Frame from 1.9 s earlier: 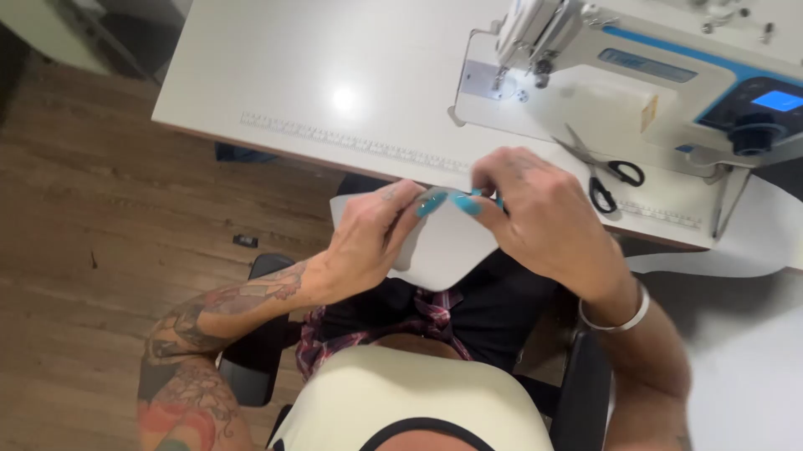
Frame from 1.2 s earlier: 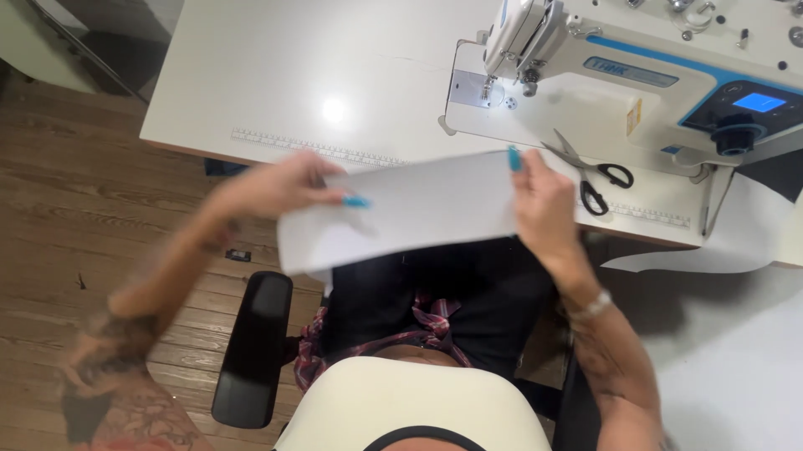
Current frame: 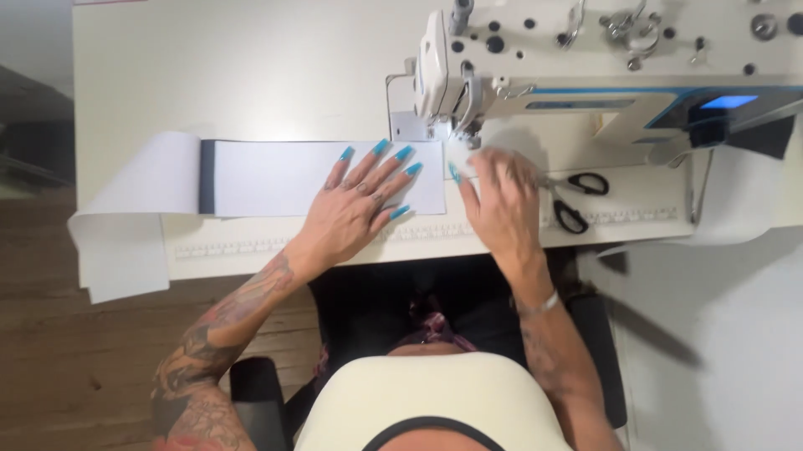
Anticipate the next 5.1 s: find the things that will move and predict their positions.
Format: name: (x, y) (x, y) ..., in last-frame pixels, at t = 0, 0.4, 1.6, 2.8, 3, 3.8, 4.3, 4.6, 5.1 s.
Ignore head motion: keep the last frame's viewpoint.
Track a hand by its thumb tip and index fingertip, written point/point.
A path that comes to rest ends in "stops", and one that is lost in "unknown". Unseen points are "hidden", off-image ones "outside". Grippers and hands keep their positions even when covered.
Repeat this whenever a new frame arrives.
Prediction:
long white and black fabric strip: (282, 179) (279, 172) (279, 171) (268, 220) (265, 232) (263, 236) (270, 232) (272, 225) (271, 220)
left hand: (402, 212)/(413, 173) (402, 202)/(412, 162) (403, 195)/(413, 157) (404, 232)/(412, 191) (407, 248)/(414, 204) (405, 252)/(418, 214) (409, 244)/(423, 207) (406, 235)/(423, 203) (404, 230)/(423, 198)
right hand: (457, 181)/(468, 163) (429, 228)/(432, 184) (422, 224)/(432, 179) (424, 250)/(429, 208) (424, 259)/(427, 218) (611, 235)/(620, 219) (641, 229)/(655, 209) (643, 234)/(657, 211) (644, 229)/(657, 203)

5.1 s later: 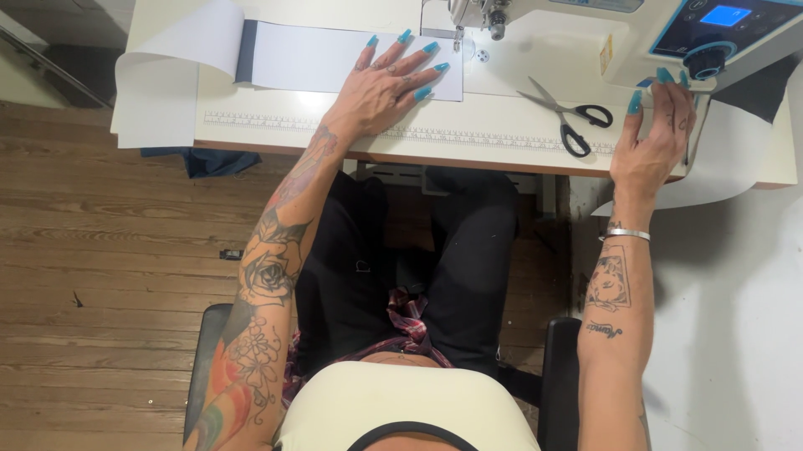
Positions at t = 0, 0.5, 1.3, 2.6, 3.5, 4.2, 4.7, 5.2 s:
long white and black fabric strip: (304, 58) (305, 54) (309, 44) (309, 9) (306, 7) (299, 2) outside outside
left hand: (422, 92)/(443, 69) (424, 91)/(445, 67) (425, 79)/(445, 60) (421, 36)/(442, 24) (417, 27)/(442, 10) (425, 27)/(446, 9) (430, 26)/(451, 3) outside
right hand: (642, 104)/(656, 82) (642, 97)/(644, 92) (643, 106)/(660, 83) (644, 98)/(662, 77) (643, 96)/(659, 77) (642, 96)/(667, 80) (639, 98)/(662, 77) (586, 121)/(595, 100)

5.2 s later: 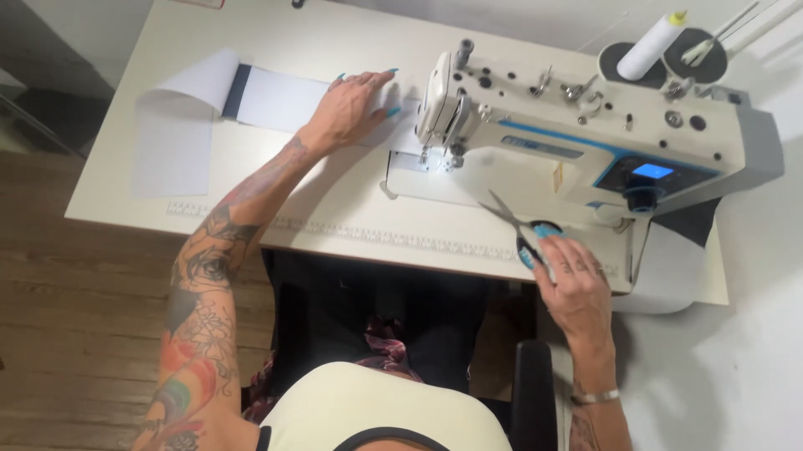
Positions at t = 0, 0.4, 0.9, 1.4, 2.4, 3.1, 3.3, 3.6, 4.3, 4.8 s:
long white and black fabric strip: (282, 101) (266, 116) (283, 187) (270, 236) (284, 249) (285, 256) (287, 258) (286, 259) (236, 251) (263, 286)
black-handled scissors: (522, 229) (525, 222) (536, 235) (526, 231) (479, 228) (365, 262) (352, 261) (345, 249) (401, 254) (533, 232)
left hand: (391, 108)/(391, 71) (398, 129)/(378, 67) (367, 136)/(335, 123) (271, 178)/(265, 183) (272, 230)/(283, 222) (285, 229)/(288, 235) (286, 232)/(288, 240) (289, 237)/(289, 244) (235, 225)/(232, 231) (244, 279)/(261, 274)
right hand: (535, 257)/(543, 240) (542, 252)/(547, 225) (560, 255)/(557, 232) (550, 251)/(543, 231) (490, 246)/(496, 230) (347, 282)/(352, 279) (333, 265)/(334, 277) (322, 251)/(330, 272) (406, 278)/(403, 255) (527, 222)/(532, 210)

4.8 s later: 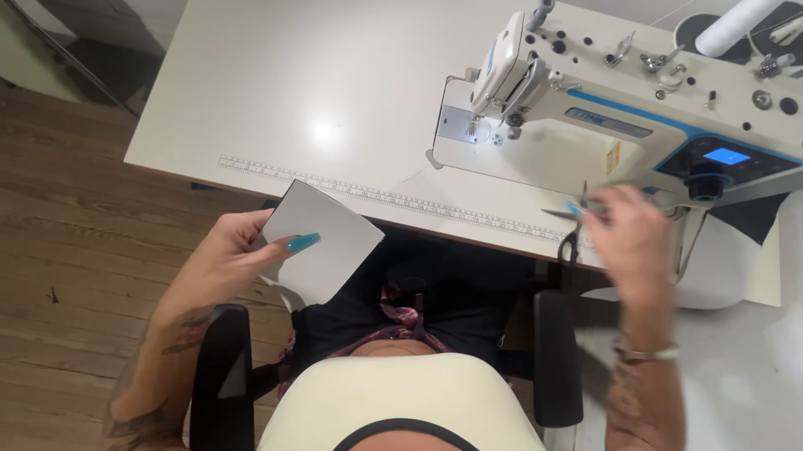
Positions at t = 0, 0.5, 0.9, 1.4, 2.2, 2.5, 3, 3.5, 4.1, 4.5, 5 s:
long white and black fabric strip: (320, 251) (322, 269) (325, 265) (327, 262) (328, 277) (331, 276) (331, 276) (324, 264) (392, 232) (446, 254) (454, 303)
left hand: (303, 242)/(317, 239) (306, 269)/(320, 262) (313, 271)/(325, 259) (315, 257)/(327, 255) (314, 272)/(322, 278) (315, 281)/(321, 275) (309, 272)/(320, 280) (313, 251)/(314, 246) (404, 178)/(387, 212) (453, 283)/(477, 219) (434, 355)/(473, 321)
right hand: (581, 209)/(587, 197) (381, 190)/(413, 138) (337, 163)/(346, 109) (387, 150)/(425, 98) (302, 116)/(315, 69) (364, 146)/(410, 90) (311, 151)/(347, 93) (320, 72)/(343, 31) (444, 257)/(490, 239) (423, 277)/(478, 222) (508, 258)/(498, 219)

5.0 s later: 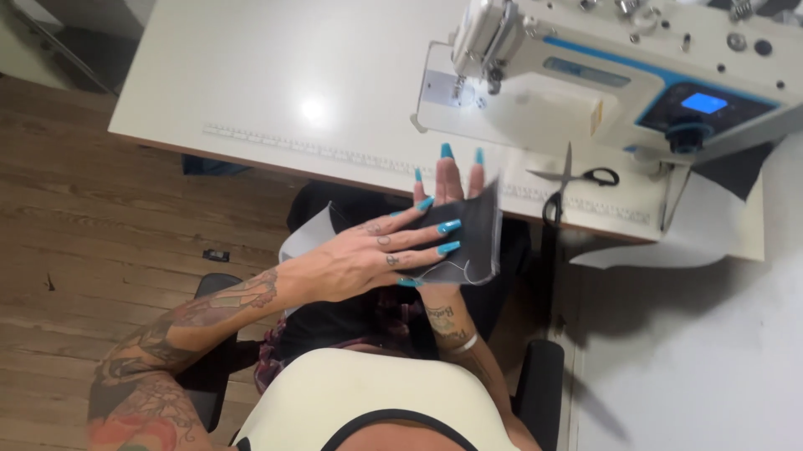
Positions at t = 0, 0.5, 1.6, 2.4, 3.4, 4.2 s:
long white and black fabric strip: (433, 242) (445, 233) (323, 113) (355, 116) (371, 106) (385, 99)
left hand: (411, 285)/(449, 251) (419, 269)/(447, 231) (185, 36)/(183, 40) (422, 165)/(445, 136) (429, 153)/(437, 110) (418, 90)/(435, 65)
right hand: (487, 200)/(477, 163) (509, 272)/(481, 181) (490, 133)/(515, 155) (500, 129)/(513, 122) (456, 144)/(454, 117) (465, 144)/(461, 116)

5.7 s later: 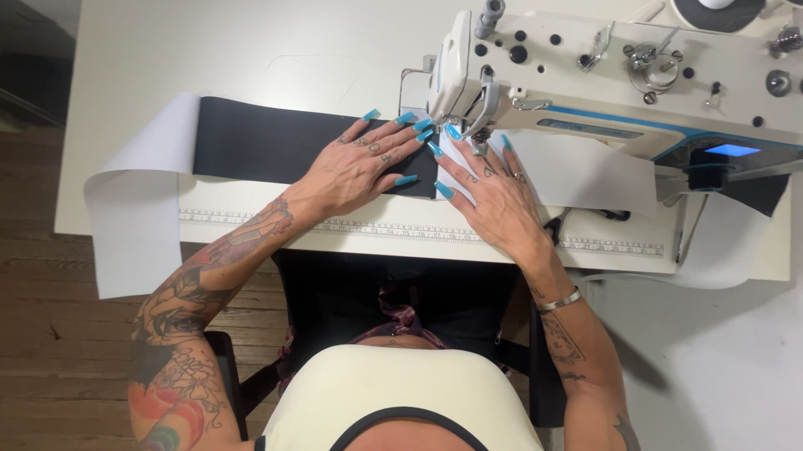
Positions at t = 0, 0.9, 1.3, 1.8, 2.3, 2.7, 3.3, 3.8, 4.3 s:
long white and black fabric strip: (339, 150) (335, 154) (328, 171) (322, 181) (326, 182) (329, 178) (326, 171) (334, 160) (336, 168)
left hand: (404, 177)/(424, 138) (400, 182)/(419, 145) (395, 188)/(409, 152) (394, 195)/(408, 157) (393, 193)/(408, 157) (393, 188)/(407, 151) (410, 154)/(407, 110) (413, 146)/(421, 135) (420, 149)/(407, 107)
right hand: (446, 189)/(435, 155) (438, 207)/(429, 174) (440, 222)/(432, 185) (419, 273)/(418, 215) (421, 279)/(421, 219) (419, 277)/(422, 213) (415, 276)/(422, 205) (419, 271)/(427, 200) (422, 266)/(428, 201)

